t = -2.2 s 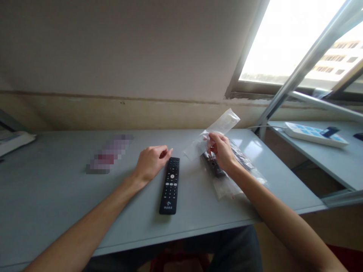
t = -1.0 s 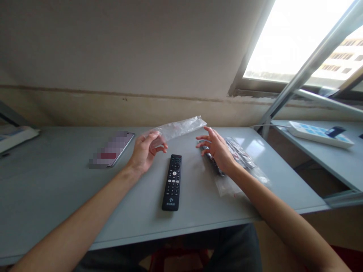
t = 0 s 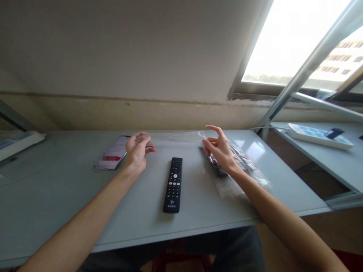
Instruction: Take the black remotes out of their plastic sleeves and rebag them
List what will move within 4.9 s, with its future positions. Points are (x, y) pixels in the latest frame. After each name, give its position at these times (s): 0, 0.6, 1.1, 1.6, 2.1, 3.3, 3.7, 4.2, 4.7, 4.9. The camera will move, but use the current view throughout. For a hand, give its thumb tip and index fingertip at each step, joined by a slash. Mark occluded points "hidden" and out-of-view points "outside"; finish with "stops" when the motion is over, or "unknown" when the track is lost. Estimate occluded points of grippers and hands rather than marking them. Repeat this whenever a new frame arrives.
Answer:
black remote control: (174, 185) (174, 185) (174, 185) (174, 185) (174, 188) (150, 181) (154, 171) stops
clear plastic sleeve: (174, 140) (174, 150) (170, 148) (166, 138) stops
black remote control: (215, 162) (215, 162) (215, 162) (215, 162) (215, 162) (215, 162) (213, 160) (213, 154) (208, 142) (206, 135)
clear plastic sleeve: (218, 172) (218, 172) (218, 172) (218, 172) (218, 172) (218, 172) (218, 169) (215, 166) (204, 144) (198, 136)
left hand: (152, 138)/(145, 135) (157, 144)/(159, 134) (177, 156)/(179, 150) (175, 151)/(175, 144) (187, 177)/(196, 162) (163, 167)/(178, 148) (167, 160)/(173, 146) (170, 159)/(175, 150) (168, 147)/(176, 134) (170, 140)/(167, 131)
right hand: (203, 141)/(206, 129) (199, 152)/(190, 145) (190, 161)/(183, 158) (210, 146)/(209, 144) (204, 151)/(206, 148) (201, 155)/(200, 147) (201, 155)/(199, 146) (203, 142)/(207, 133) (217, 134)/(218, 136) (215, 134)/(219, 137)

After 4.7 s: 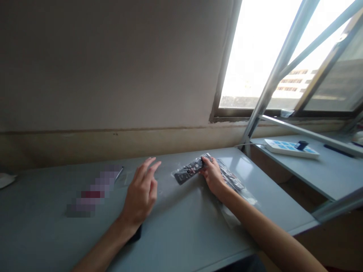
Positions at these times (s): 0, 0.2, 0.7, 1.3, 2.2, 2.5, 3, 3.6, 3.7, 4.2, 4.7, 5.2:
black remote control: (191, 170) (188, 164) (178, 166) (175, 167) (179, 168) (170, 175) (169, 171) (165, 169) (166, 168) (149, 160) (130, 160) (110, 161)
clear plastic sleeve: (187, 172) (181, 165) (172, 168) (171, 168) (177, 169) (179, 168) (180, 160) (180, 163) (181, 163) (188, 153) (191, 156) (172, 154)
left hand: (155, 177)/(163, 162) (157, 169)/(155, 160) (156, 174)/(154, 171) (153, 171)/(149, 171) (163, 176)/(162, 172) (163, 177)/(163, 173) (163, 177)/(161, 169) (155, 168)/(156, 166) (153, 167)/(155, 166) (134, 164)/(134, 164) (140, 163)/(134, 161) (135, 165)/(129, 162)
right hand: (203, 157)/(205, 158) (202, 157)/(206, 159) (198, 157)/(196, 161) (197, 157)/(193, 169) (208, 149)/(209, 160) (211, 147)/(206, 152) (201, 153)/(194, 156) (204, 153)/(202, 156) (204, 153)/(202, 156) (211, 150)/(209, 153) (212, 152)/(214, 154) (195, 149)/(195, 151)

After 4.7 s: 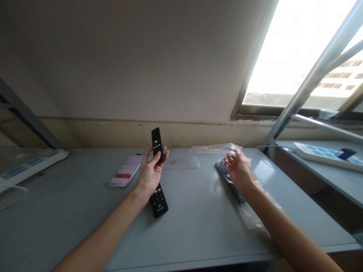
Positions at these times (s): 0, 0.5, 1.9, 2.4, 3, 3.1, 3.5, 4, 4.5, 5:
black remote control: (158, 147) (146, 146) (159, 153) (159, 153) (164, 155) (165, 155) (170, 157) (173, 159) (178, 162) (189, 173)
clear plastic sleeve: (214, 150) (201, 147) (183, 159) (180, 161) (177, 162) (178, 162) (172, 162) stops
left hand: (163, 152)/(158, 149) (159, 153)/(153, 150) (168, 158)/(165, 154) (168, 158)/(165, 154) (173, 160)/(170, 156) (175, 161)/(172, 157) (179, 164)/(177, 160) (182, 166)/(180, 163) (187, 170)/(185, 165) (196, 178)/(196, 174)
right hand: (233, 149)/(234, 151) (217, 144)/(216, 146) (204, 161)/(201, 162) (199, 161)/(203, 159) (196, 161)/(197, 168) (195, 162)/(196, 171) (196, 160)/(194, 163) (196, 160)/(193, 165) (195, 160)/(193, 163) (196, 160)/(199, 173)

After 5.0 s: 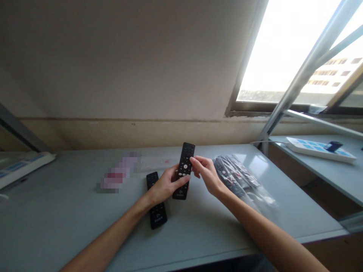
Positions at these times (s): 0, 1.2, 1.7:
black remote control: (184, 172) (177, 198) (173, 196)
left hand: (191, 176)/(191, 172) (174, 186)/(191, 172) (180, 185)/(187, 183)
right hand: (190, 158)/(194, 171) (181, 183)/(181, 183) (216, 160)/(218, 157)

